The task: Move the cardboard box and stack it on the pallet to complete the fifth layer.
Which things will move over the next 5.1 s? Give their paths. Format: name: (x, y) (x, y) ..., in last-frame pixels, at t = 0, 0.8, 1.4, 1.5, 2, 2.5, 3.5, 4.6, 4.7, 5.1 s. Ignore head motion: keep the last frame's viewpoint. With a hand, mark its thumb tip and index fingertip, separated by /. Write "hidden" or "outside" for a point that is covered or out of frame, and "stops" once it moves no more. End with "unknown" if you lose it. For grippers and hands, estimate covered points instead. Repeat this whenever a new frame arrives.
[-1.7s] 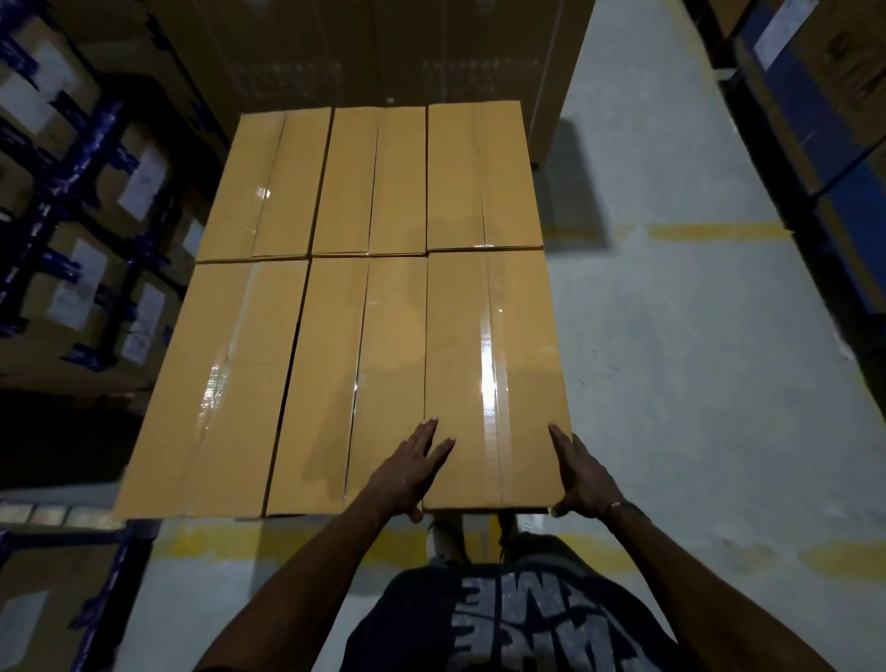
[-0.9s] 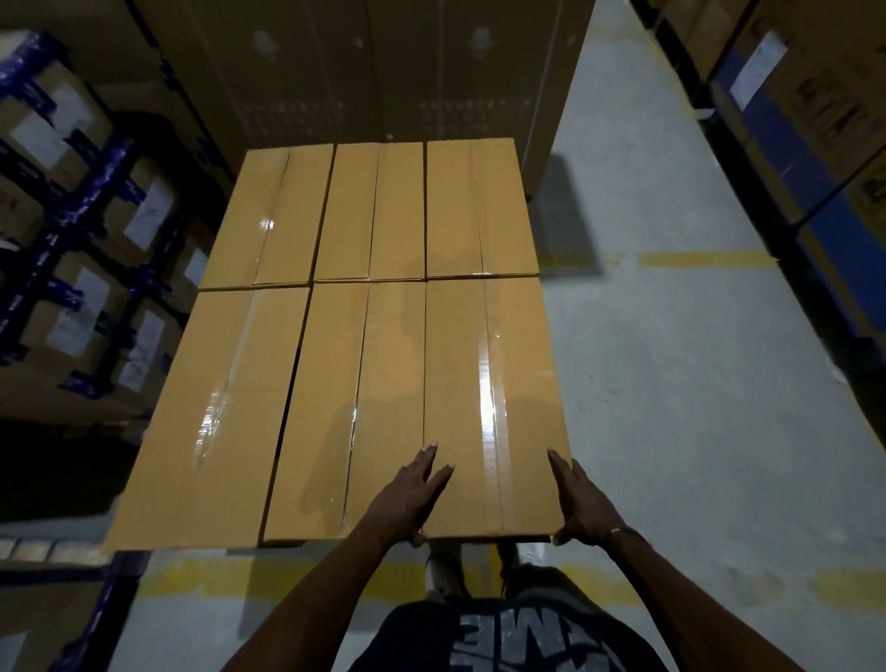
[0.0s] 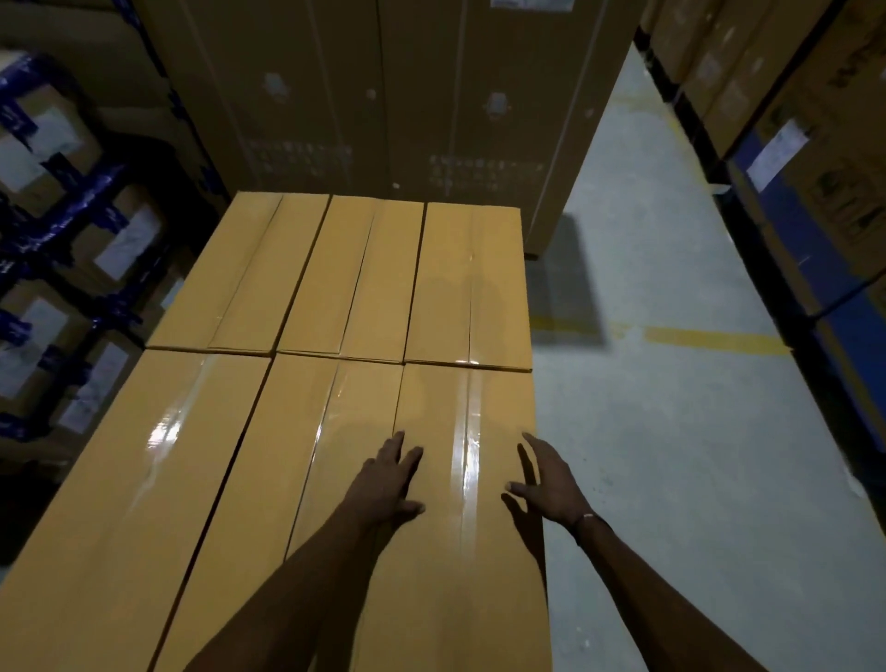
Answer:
taped tan cardboard box: (302, 499) (302, 499) (302, 499) (302, 499) (302, 499) (302, 499) (302, 499) (330, 488) (333, 487) (339, 490)
left hand: (427, 508)/(419, 442) (435, 417)/(434, 349) (437, 416)/(432, 352) (437, 416)/(431, 351) (436, 414)/(431, 351) (432, 425)/(418, 385) outside/(277, 614) outside/(154, 669) outside outside/(161, 668)
right hand: (505, 486)/(524, 433) (502, 418)/(510, 347) (504, 421)/(510, 350) (504, 421)/(509, 350) (505, 420)/(509, 348) (501, 441)/(531, 391) (482, 659)/(520, 603) outside/(254, 641) outside/(249, 636) outside/(243, 634)

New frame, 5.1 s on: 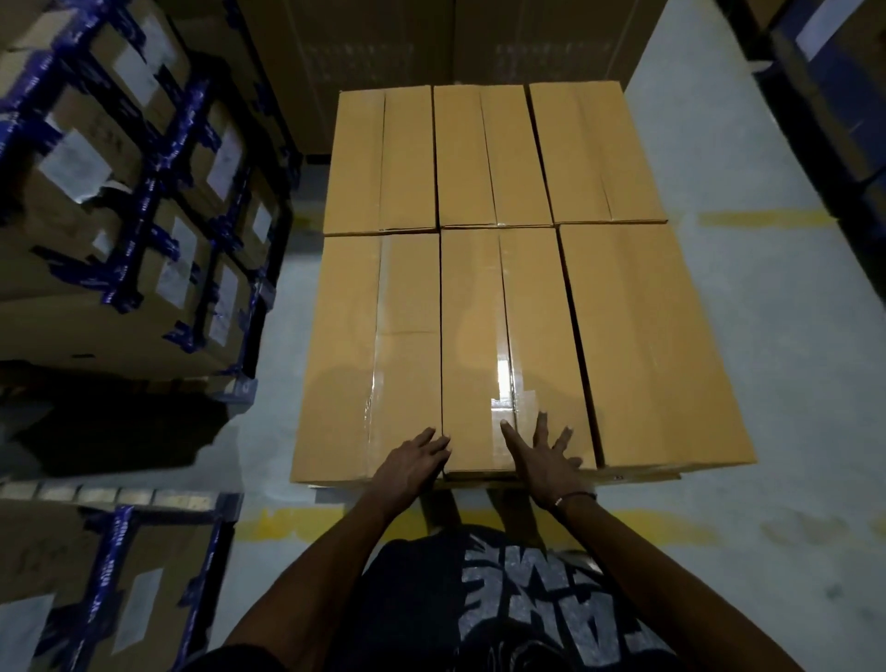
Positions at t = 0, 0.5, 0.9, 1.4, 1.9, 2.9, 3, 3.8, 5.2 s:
left hand: (427, 485)/(446, 450) (428, 486)/(445, 456) (461, 477)/(448, 452) (428, 396)/(390, 359) (386, 326)/(332, 316) (395, 339)/(341, 314) (396, 340)/(342, 314) (392, 260)/(342, 242) (394, 245)/(347, 224)
right hand: (545, 465)/(504, 421) (542, 470)/(502, 429) (515, 469)/(525, 420) (595, 404)/(606, 371) (643, 347)/(669, 327) (652, 336)/(687, 332) (651, 336)/(687, 331) (625, 263)/(662, 250) (609, 249)/(646, 217)

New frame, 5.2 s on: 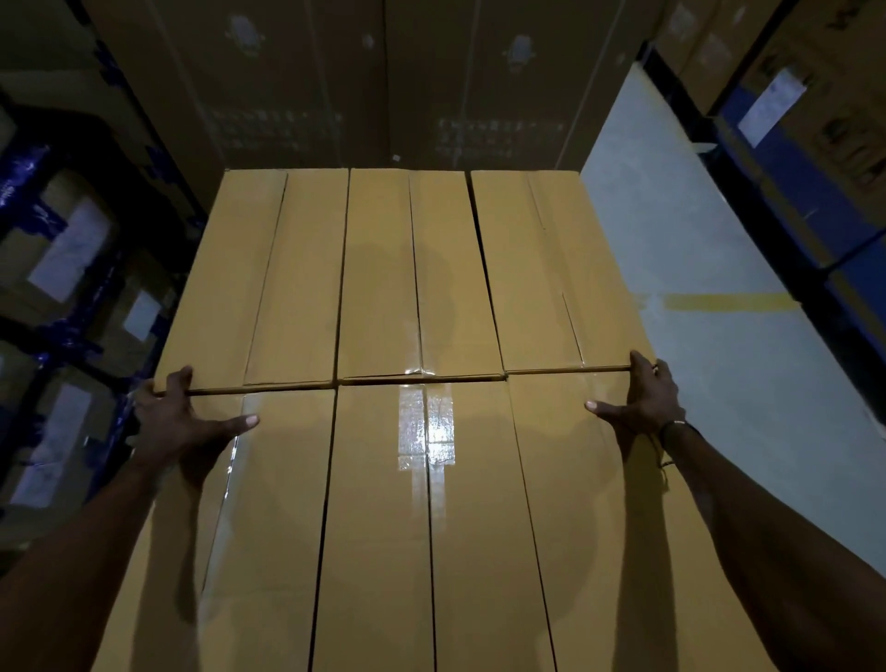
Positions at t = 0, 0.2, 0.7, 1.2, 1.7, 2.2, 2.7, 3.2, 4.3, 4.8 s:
left hand: (254, 420)/(189, 374) (254, 422)/(191, 375) (253, 424)/(193, 376) (260, 426)/(247, 394) (291, 614)/(286, 562) outside outside outside outside outside
right hand: (584, 410)/(630, 359) (584, 410)/(629, 360) (584, 409)/(631, 360) (585, 412)/(604, 385) (564, 601)/(575, 540) outside outside outside outside outside

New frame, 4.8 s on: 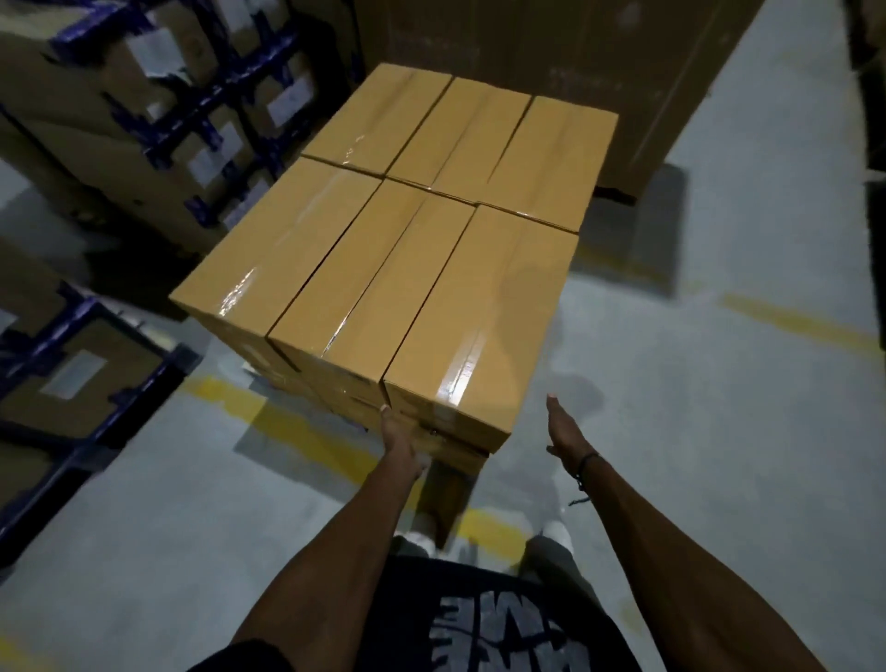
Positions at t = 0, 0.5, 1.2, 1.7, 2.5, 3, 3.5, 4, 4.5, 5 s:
left hand: (389, 409)/(406, 428) (432, 408)/(447, 423) (433, 417)/(443, 435) (432, 416)/(443, 436) (425, 433)/(436, 437) (416, 454)/(438, 450) (422, 446)/(441, 444) (428, 442)/(442, 441) (426, 441)/(440, 439) (427, 436)/(431, 446)
right hand: (549, 393)/(551, 395) (556, 348)/(549, 357) (546, 364)/(522, 389) (524, 370)/(524, 376) (484, 417)/(459, 386) (482, 432)/(450, 388) (477, 433)/(447, 391) (474, 432)/(444, 393) (519, 434)/(455, 412) (515, 427)/(468, 423)

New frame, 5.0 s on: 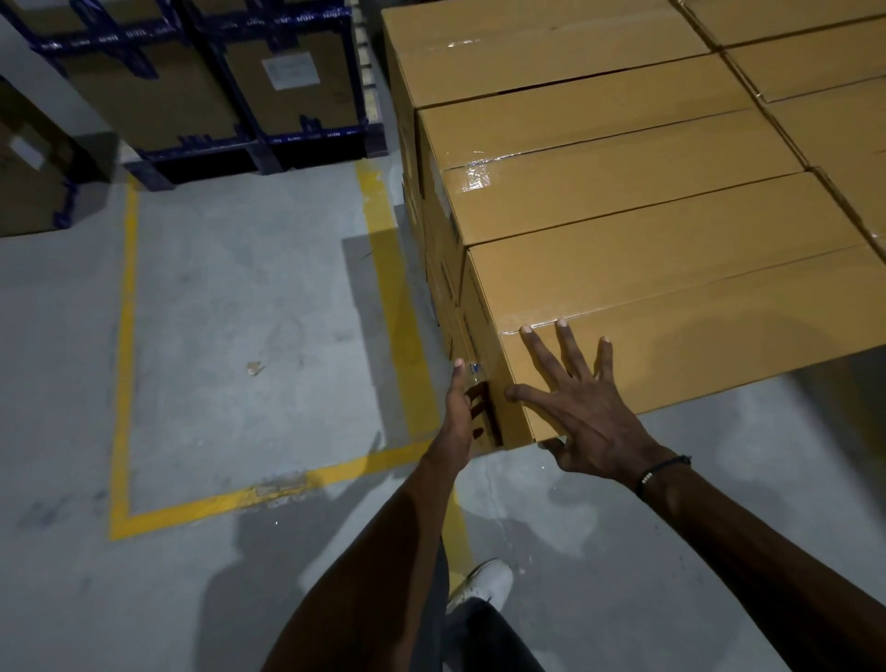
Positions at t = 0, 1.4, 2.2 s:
left hand: (460, 357)/(459, 376) (458, 361)/(467, 378) (468, 369)/(491, 385)

